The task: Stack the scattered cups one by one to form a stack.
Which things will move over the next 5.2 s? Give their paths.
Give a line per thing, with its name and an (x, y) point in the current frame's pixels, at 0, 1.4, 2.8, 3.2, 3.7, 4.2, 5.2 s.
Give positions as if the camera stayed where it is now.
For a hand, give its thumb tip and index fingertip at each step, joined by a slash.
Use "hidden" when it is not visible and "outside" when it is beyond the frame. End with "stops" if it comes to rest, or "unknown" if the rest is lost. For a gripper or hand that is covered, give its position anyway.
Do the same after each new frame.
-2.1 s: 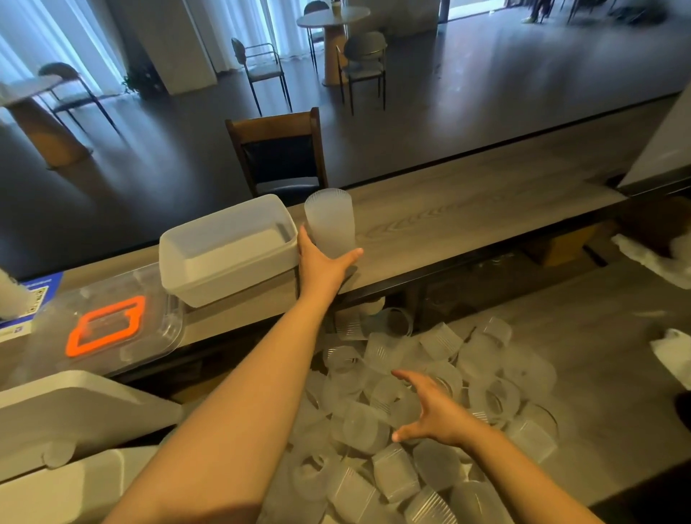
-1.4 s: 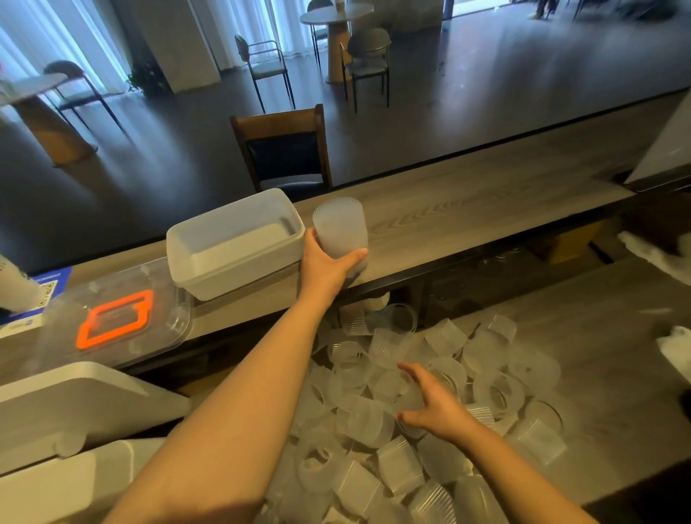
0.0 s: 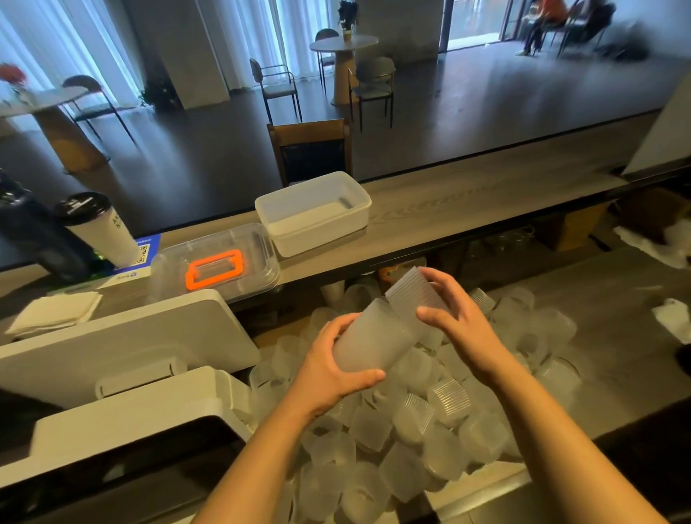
stack of frosted plastic cups: (374, 338) (455, 335) (429, 358) (422, 358) (438, 358) (463, 368) (465, 373)
ribbed clear plastic cup: hidden (520, 359) (500, 330) (462, 336) hidden hidden hidden
ribbed clear plastic cup: hidden hidden hidden hidden hidden (532, 428) (536, 357)
left hand: (385, 374)/(362, 317) (472, 366)/(434, 324) (438, 392)/(418, 337) (428, 393)/(415, 336) (447, 391)/(423, 341) (469, 404)/(441, 350) (460, 411)/(456, 354)
right hand: (418, 313)/(416, 270) (519, 374)/(516, 336) (498, 330)/(504, 313) (464, 341)/(463, 308) (476, 332)/(466, 316) (537, 452)/(541, 404) (533, 354)/(540, 337)

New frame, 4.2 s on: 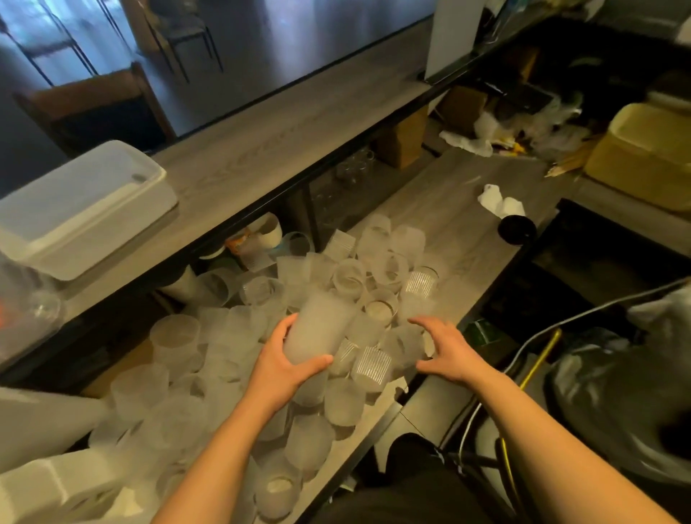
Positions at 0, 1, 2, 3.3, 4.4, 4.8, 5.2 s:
stack of frosted plastic cups: (320, 327) (320, 333) (323, 330) (328, 328) (326, 320) (332, 319) (320, 326)
ribbed clear plastic cup: (406, 344) (381, 287) hidden hidden hidden hidden hidden
left hand: (335, 359)/(301, 314) (330, 369)/(310, 316) (336, 365)/(310, 315) (336, 364)/(314, 313) (344, 353)/(313, 306) (344, 350)/(317, 305) (339, 359)/(307, 315)
right hand: (414, 363)/(409, 319) (374, 288)/(383, 264) (359, 283)/(355, 275) (375, 283)/(377, 265) (412, 275)/(428, 281) (406, 271)/(435, 290) (417, 279)/(436, 295)

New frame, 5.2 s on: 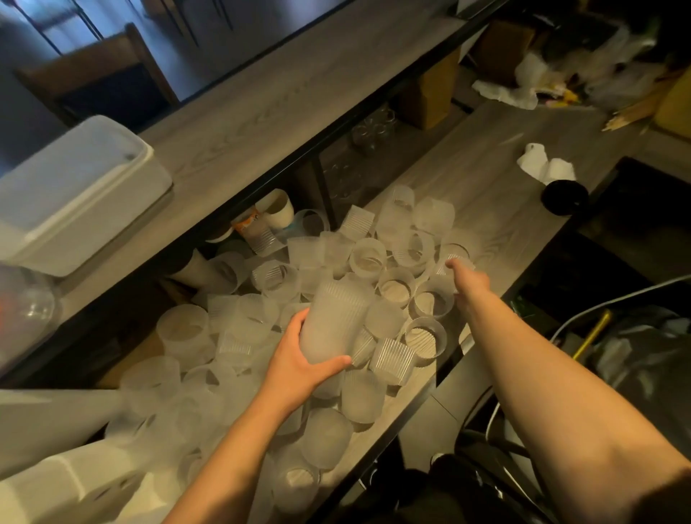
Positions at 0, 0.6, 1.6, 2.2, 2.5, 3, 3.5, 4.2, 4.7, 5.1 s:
stack of frosted plastic cups: (334, 322) (346, 323) (346, 330) (340, 336) (330, 343) (332, 339) (342, 333) (341, 318) (333, 325) (345, 323)
ribbed clear plastic cup: (453, 270) (431, 275) hidden hidden hidden hidden hidden hidden hidden hidden
ribbed clear plastic cup: (425, 339) (425, 339) (425, 339) (425, 339) (424, 334) (422, 299) (366, 288) hidden hidden hidden
left hand: (355, 361)/(319, 309) (359, 364)/(332, 307) (361, 373)/(329, 315) (354, 378)/(322, 325) (348, 387)/(313, 330) (344, 381)/(313, 326) (353, 373)/(327, 313) (361, 361)/(325, 310) (355, 368)/(317, 316) (365, 367)/(329, 314)
right hand: (445, 260)/(466, 276) (429, 272)/(432, 264) (408, 288)/(416, 282) (419, 371)/(439, 323) (416, 354)/(436, 314) (417, 297)/(430, 272) (364, 304)/(365, 263) (432, 298)/(456, 267) (422, 304)/(443, 277) (443, 272)/(433, 275)

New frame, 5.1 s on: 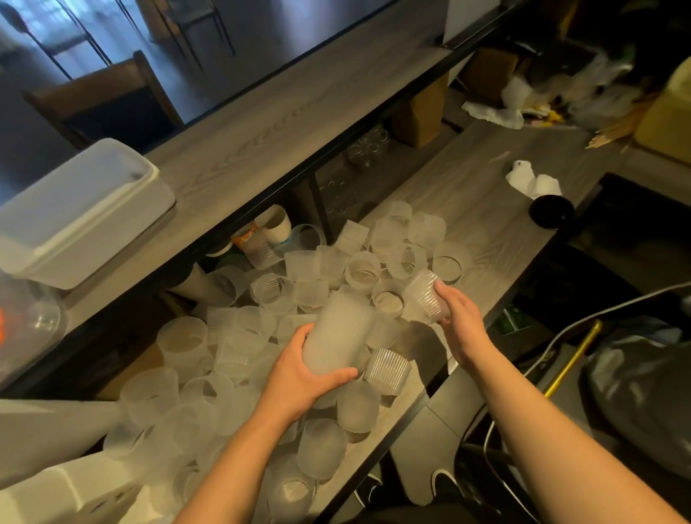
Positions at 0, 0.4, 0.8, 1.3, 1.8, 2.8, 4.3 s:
stack of frosted plastic cups: (338, 333) (342, 344) (337, 346) (330, 336) (312, 320) (296, 299) (322, 276)
ribbed clear plastic cup: (426, 296) (379, 298) (363, 313) hidden hidden hidden hidden
left hand: (357, 374)/(324, 324) (358, 380)/(329, 323) (345, 392)/(320, 330) (343, 375)/(315, 327) (330, 352)/(303, 320) (313, 325)/(288, 300) (340, 304)/(305, 275)
right hand: (432, 283)/(424, 287) (387, 289)/(377, 273) (376, 315)/(372, 288) (373, 288)/(364, 284) (363, 261)/(381, 251) (362, 257)/(375, 260) (347, 240)/(342, 237)

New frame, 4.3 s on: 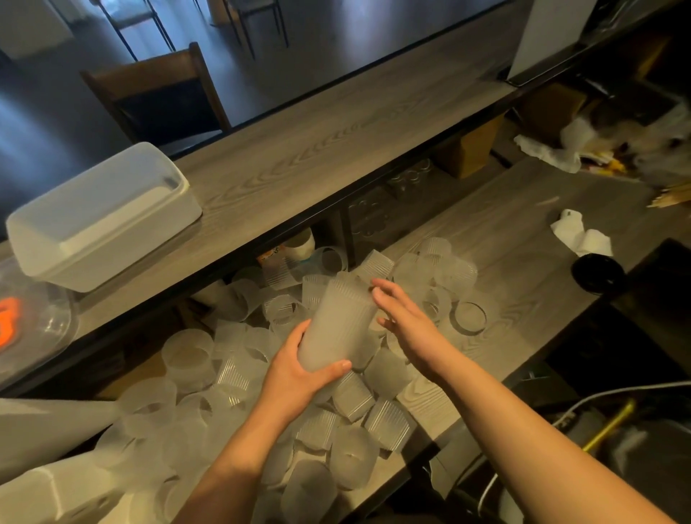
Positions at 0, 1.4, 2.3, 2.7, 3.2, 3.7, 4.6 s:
stack of frosted plastic cups: (337, 324) (348, 322) (352, 317) (350, 310) (346, 311) (357, 319) (373, 318)
ribbed clear plastic cup: (434, 304) (415, 273) hidden hidden hidden hidden hidden
ribbed clear plastic cup: hidden (407, 338) (407, 338) (407, 338) (406, 335) (433, 273) hidden
left hand: (351, 363)/(319, 317) (359, 358)/(328, 311) (363, 358)/(331, 309) (363, 350)/(330, 306) (363, 347)/(328, 309) (371, 358)/(337, 310) (388, 361)/(354, 315)
right hand: (370, 293)/(365, 280) (419, 281)/(415, 256) (411, 303)/(403, 285) (420, 365)/(421, 325) (403, 355)/(406, 313) (432, 269)/(423, 257) (406, 274)/(385, 269)

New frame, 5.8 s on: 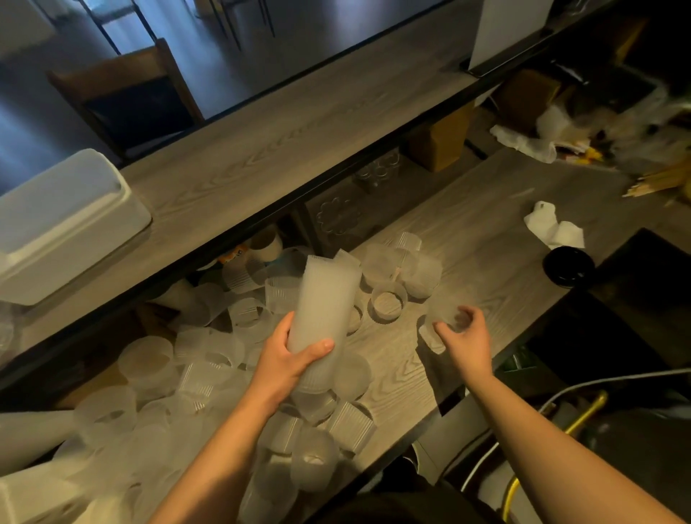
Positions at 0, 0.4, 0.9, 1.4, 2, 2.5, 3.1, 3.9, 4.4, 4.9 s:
stack of frosted plastic cups: (324, 307) (347, 331) (334, 333) (323, 309) (325, 291) (334, 289) (342, 293) (333, 290) (328, 297) (328, 300)
ribbed clear plastic cup: (447, 314) (426, 278) (357, 301) hidden hidden hidden hidden hidden hidden hidden
ribbed clear plastic cup: (421, 274) (421, 274) (421, 274) (421, 274) (418, 272) (429, 242) (386, 233) hidden hidden hidden
left hand: (332, 345)/(315, 310) (351, 378)/(331, 330) (344, 383)/(320, 325) (336, 352)/(311, 314) (340, 327)/(312, 300) (351, 325)/(322, 297) (356, 337)/(322, 295) (349, 333)/(314, 294) (345, 339)/(314, 304) (344, 341)/(313, 307)
right hand: (434, 323)/(460, 306) (426, 274)/(434, 254) (368, 297)/(359, 280) (406, 282)/(430, 259) (407, 278)/(422, 252) (433, 231)/(441, 222) (384, 222)/(385, 213) (395, 252)/(404, 242) (416, 308)/(443, 267) (416, 296)/(431, 268)

